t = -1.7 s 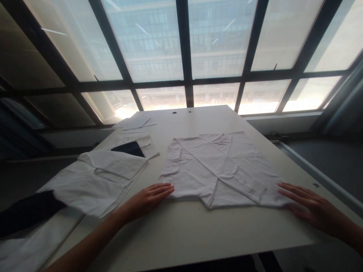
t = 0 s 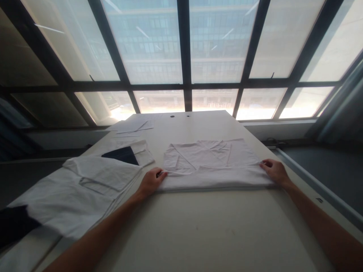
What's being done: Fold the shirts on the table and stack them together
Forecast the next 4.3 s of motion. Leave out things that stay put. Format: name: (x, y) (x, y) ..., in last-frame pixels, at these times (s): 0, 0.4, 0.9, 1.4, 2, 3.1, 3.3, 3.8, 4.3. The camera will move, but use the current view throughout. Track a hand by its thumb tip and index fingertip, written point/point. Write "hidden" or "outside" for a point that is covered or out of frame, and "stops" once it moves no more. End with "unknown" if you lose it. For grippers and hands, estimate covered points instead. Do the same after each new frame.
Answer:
left hand: (168, 172)/(163, 178) (168, 172)/(163, 179) (194, 178)/(197, 167) (218, 190)/(218, 174) (219, 192)/(222, 178) (177, 185)/(182, 173) (175, 179)/(176, 164) (176, 179)/(178, 167) (169, 173)/(170, 163)
right hand: (260, 164)/(261, 163) (260, 165)/(261, 161) (234, 165)/(230, 157) (235, 170)/(237, 161) (251, 165)/(252, 156) (230, 179)/(228, 168) (233, 177)/(232, 167) stops

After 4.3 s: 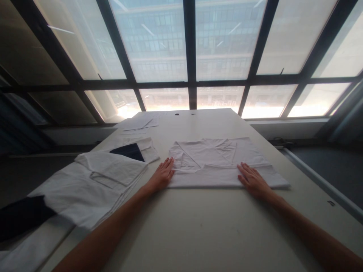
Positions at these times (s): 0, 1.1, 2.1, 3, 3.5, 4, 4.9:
white shirt: (217, 163) (217, 174) (216, 176) (217, 179) stops
left hand: (174, 170)/(175, 160) (173, 153)/(171, 148) (181, 147)/(178, 147) (171, 163)/(176, 162) (177, 163)/(182, 162) (181, 167)/(188, 163) (219, 167)/(219, 161)
right hand: (239, 176)/(237, 166) (255, 155)/(256, 146) (246, 142)/(245, 143) (263, 166)/(260, 167) (265, 165)/(263, 166) (268, 171)/(262, 170) (267, 171)/(261, 173)

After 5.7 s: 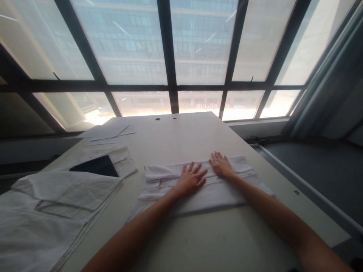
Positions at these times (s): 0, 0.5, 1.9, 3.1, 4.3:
left hand: (206, 180)/(208, 171) (207, 181)/(208, 171) (163, 179)/(166, 180) (187, 173)/(183, 166) (191, 203)/(195, 183)
right hand: (210, 160)/(212, 154) (234, 154)/(238, 149) (210, 176)/(208, 175) (217, 164)/(217, 158) (217, 163)/(216, 158)

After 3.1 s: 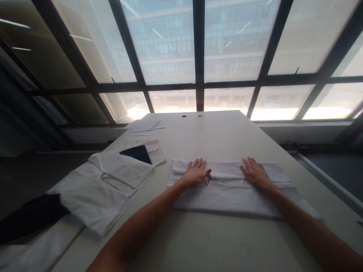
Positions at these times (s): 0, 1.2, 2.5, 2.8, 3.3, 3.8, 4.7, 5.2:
white shirt: (229, 187) (228, 186) (226, 185) (225, 175) (227, 174) (229, 174) stops
left hand: (211, 170)/(206, 162) (214, 200)/(219, 181) (211, 194)/(218, 185) (212, 183)/(219, 176) (223, 173)/(222, 164) (201, 163)/(200, 156) (180, 170)/(175, 169) (181, 169)/(175, 166)
right hand: (242, 166)/(243, 159) (243, 165)/(242, 160) (228, 177)/(229, 167) (228, 169)/(229, 160) (239, 164)/(239, 157) (248, 162)/(250, 157) (216, 179)/(212, 167) (216, 179)/(212, 167)

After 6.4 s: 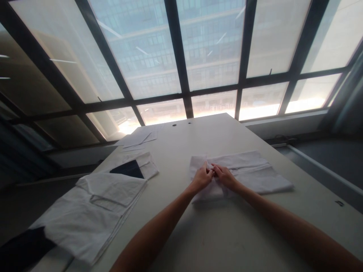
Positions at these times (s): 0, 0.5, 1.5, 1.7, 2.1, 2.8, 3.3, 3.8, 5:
white shirt: (234, 175) (234, 175) (234, 175) (234, 176) (233, 176) (229, 176) (222, 177) (221, 176) (207, 179)
left hand: (213, 171)/(211, 162) (194, 154)/(196, 152) (212, 167)/(212, 159) (209, 166)/(211, 160) (209, 165)/(208, 159) (216, 180)/(215, 169) (207, 182)/(207, 170) stops
right hand: (213, 167)/(207, 166) (211, 176)/(208, 166) (213, 181)/(207, 181) (210, 197)/(199, 189) (212, 185)/(205, 186) (257, 158)/(262, 160) (249, 164)/(253, 164) unknown

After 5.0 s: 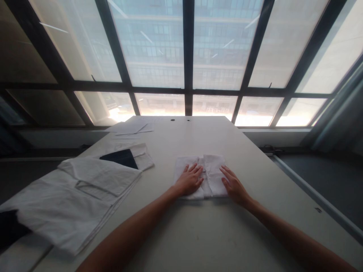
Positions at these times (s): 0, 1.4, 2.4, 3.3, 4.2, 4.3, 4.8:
left hand: (203, 179)/(205, 168) (222, 210)/(229, 196) (219, 203)/(224, 200) (204, 169)/(207, 170) (211, 187)/(213, 177) (212, 187)/(213, 176) (207, 181)/(206, 170)
right hand: (222, 178)/(218, 169) (212, 167)/(212, 159) (230, 190)/(222, 179) (202, 163)/(202, 156) (220, 166)/(227, 167) (221, 165)/(227, 167) (225, 171)/(223, 168)

